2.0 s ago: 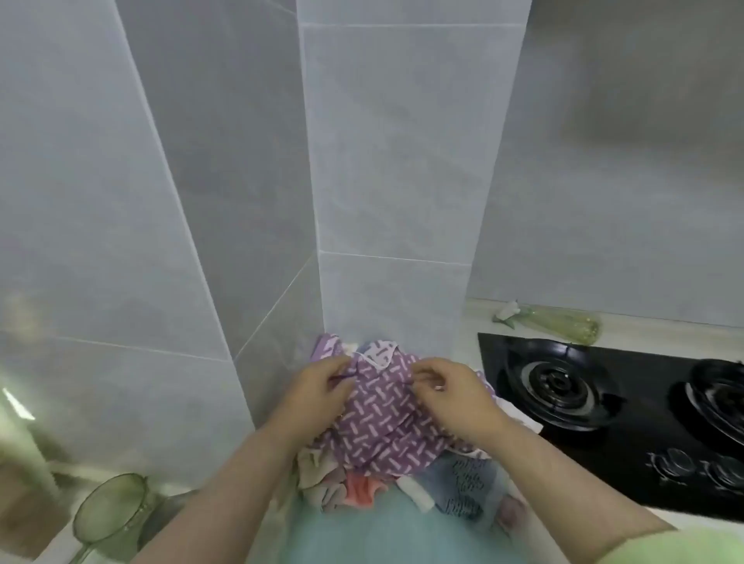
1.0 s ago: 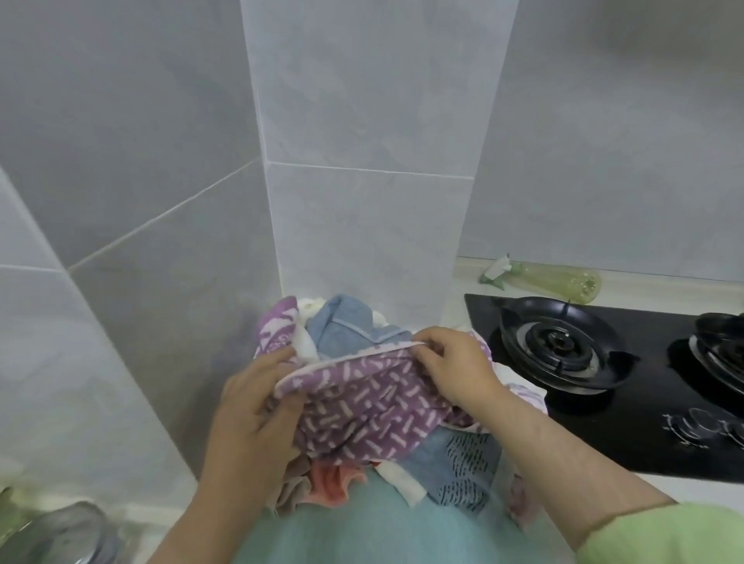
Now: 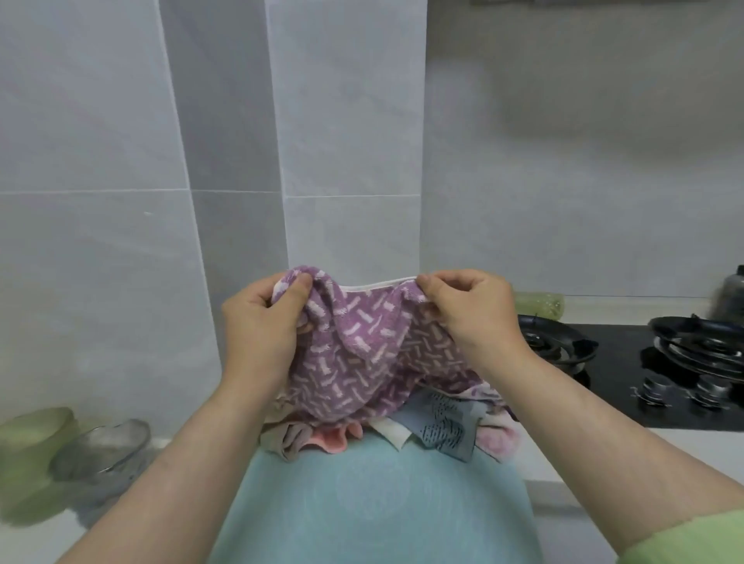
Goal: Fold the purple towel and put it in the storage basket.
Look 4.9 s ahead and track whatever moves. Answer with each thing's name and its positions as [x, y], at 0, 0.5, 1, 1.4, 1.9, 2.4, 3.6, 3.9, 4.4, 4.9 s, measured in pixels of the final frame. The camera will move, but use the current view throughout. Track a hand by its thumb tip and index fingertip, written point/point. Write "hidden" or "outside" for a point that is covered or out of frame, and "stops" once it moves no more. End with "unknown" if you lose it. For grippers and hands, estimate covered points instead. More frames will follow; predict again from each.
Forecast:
purple patterned towel: [363, 347] [324, 469] [335, 552] outside outside outside outside outside outside outside
left hand: [304, 275]/[312, 294] [188, 300]/[204, 336] [260, 469]/[270, 449] [236, 524]/[235, 505] [206, 493]/[212, 512] [168, 438]/[191, 433] [274, 543]/[287, 520] outside outside outside
right hand: [417, 274]/[421, 282] [389, 253]/[382, 262] [387, 451]/[362, 445] [465, 540]/outside [438, 548]/outside [392, 473]/[370, 448] outside/[423, 522] outside/[381, 560] outside outside

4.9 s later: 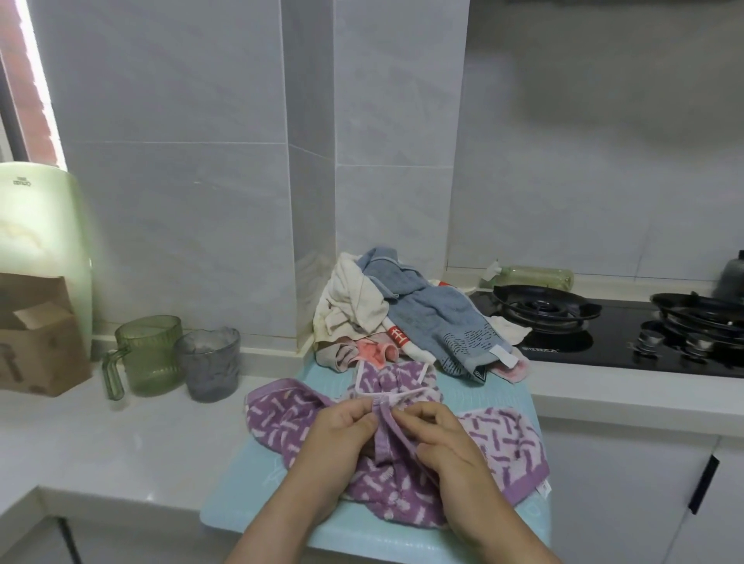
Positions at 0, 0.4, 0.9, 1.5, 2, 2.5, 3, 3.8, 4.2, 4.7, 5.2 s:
purple patterned towel: [392, 449] [394, 447] [382, 419] [352, 414] [378, 342] [407, 291] [420, 339] [409, 408] [412, 418] [409, 423] [417, 456]
left hand: [376, 415]/[401, 413] [380, 417]/[399, 415] [313, 326]/[338, 330] [266, 282]/[253, 306] [240, 186]/[267, 191] [245, 121]/[251, 149] [215, 127]/[227, 149] [300, 326]/[310, 318] [331, 333]/[325, 339] [365, 426]/[362, 369] [292, 538]/[276, 503]
right hand: [417, 449]/[382, 421] [441, 462]/[395, 426] [446, 382]/[415, 349] [450, 353]/[440, 358] [535, 239]/[544, 262] [584, 134]/[613, 132] [652, 130]/[665, 140] [505, 332]/[499, 339] [487, 349]/[487, 354] [460, 437]/[446, 385] outside/[553, 533]

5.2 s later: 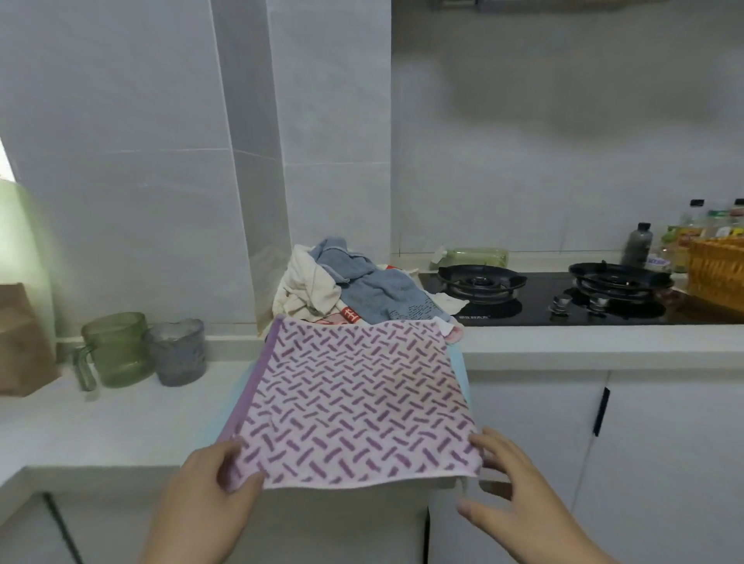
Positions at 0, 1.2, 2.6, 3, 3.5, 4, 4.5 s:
purple patterned towel: [358, 401] [351, 399] [355, 387] [350, 413] [348, 453] [345, 432] [346, 421]
left hand: [259, 476]/[244, 452] [203, 458]/[199, 471] [208, 424]/[217, 428] [199, 415]/[188, 414] [158, 451]/[165, 462] [219, 369]/[225, 373] [239, 370]/[241, 385]
right hand: [453, 507]/[460, 443] [474, 460]/[447, 455] [488, 421]/[478, 420] [500, 417]/[488, 413] [535, 432]/[522, 440] [474, 363]/[472, 380] [440, 357]/[445, 360]

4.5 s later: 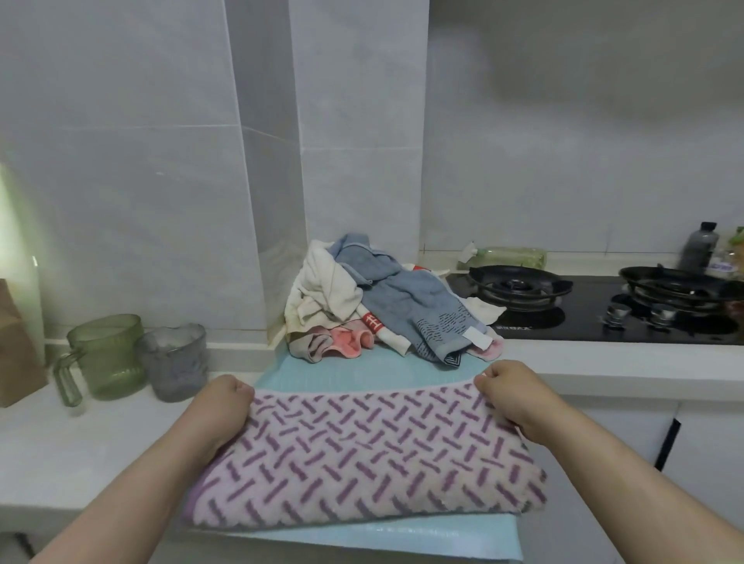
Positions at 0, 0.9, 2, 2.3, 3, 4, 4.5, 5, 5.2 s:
purple patterned towel: [367, 456] [369, 455] [353, 435] [358, 435] [407, 433] [328, 449] [344, 435] [328, 429] [332, 431]
left hand: [243, 387]/[245, 406] [265, 407]/[272, 400] [299, 438]/[293, 388] [304, 447]/[294, 389] [397, 424]/[392, 388] [246, 383]/[284, 410] [317, 413]/[303, 421] [270, 418]/[271, 427] [267, 428]/[277, 419]
right hand: [482, 381]/[489, 386] [482, 396]/[465, 394] [415, 426]/[419, 392] [466, 410]/[473, 418] [530, 406]/[520, 412] [295, 383]/[312, 382] [388, 469]/[395, 439] [382, 465]/[370, 424] [391, 464]/[364, 423]

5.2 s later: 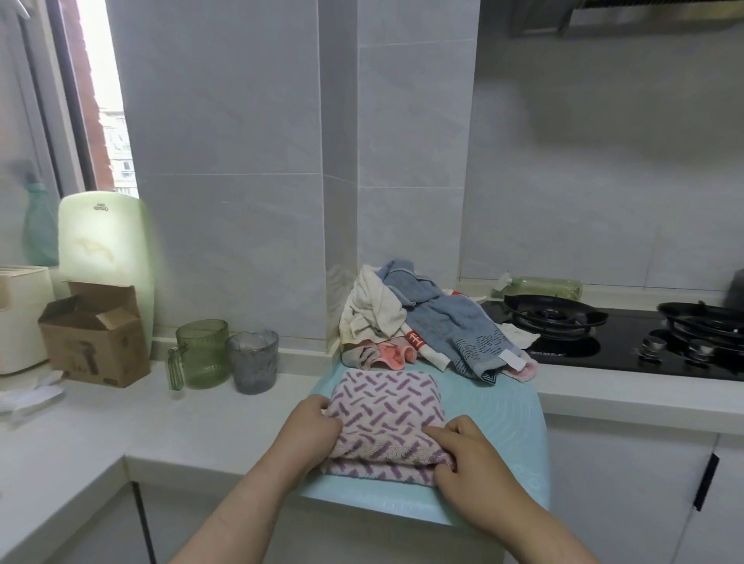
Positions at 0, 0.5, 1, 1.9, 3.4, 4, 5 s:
purple patterned towel: [387, 424] [384, 425] [390, 433] [387, 431] [411, 411] [415, 402] [422, 419]
left hand: [334, 417]/[341, 411] [344, 407]/[344, 386] [378, 402]/[384, 377] [349, 412]/[340, 416] [393, 398]/[391, 383] [395, 406]/[389, 375] [404, 446]/[382, 382]
right hand: [437, 455]/[414, 420] [440, 460]/[410, 419] [411, 398]/[409, 374] [429, 410]/[442, 421] [436, 404]/[434, 383] [450, 416]/[442, 371] [453, 421]/[451, 391]

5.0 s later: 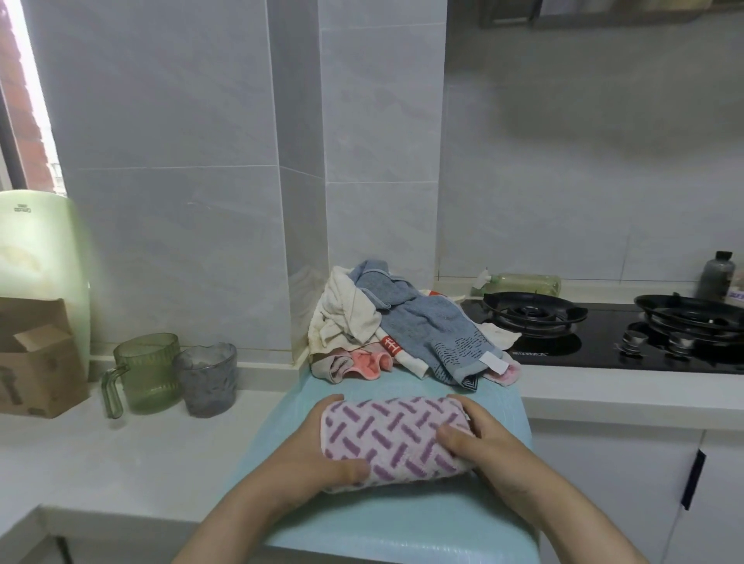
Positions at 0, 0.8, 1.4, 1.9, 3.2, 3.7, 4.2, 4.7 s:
purple patterned towel: [395, 441] [394, 440] [394, 459] [395, 466] [399, 384] [444, 191] outside outside
left hand: [375, 476]/[351, 399] [358, 473]/[354, 410] [334, 385]/[342, 423] [339, 406]/[348, 398] [344, 328]/[347, 360] [401, 159]/[400, 187] [687, 36]/[651, 99] outside
right hand: [429, 444]/[428, 404] [431, 483]/[435, 418] [435, 384]/[431, 403] [455, 402]/[442, 419] [449, 340]/[454, 370] [516, 164]/[521, 178] outside outside

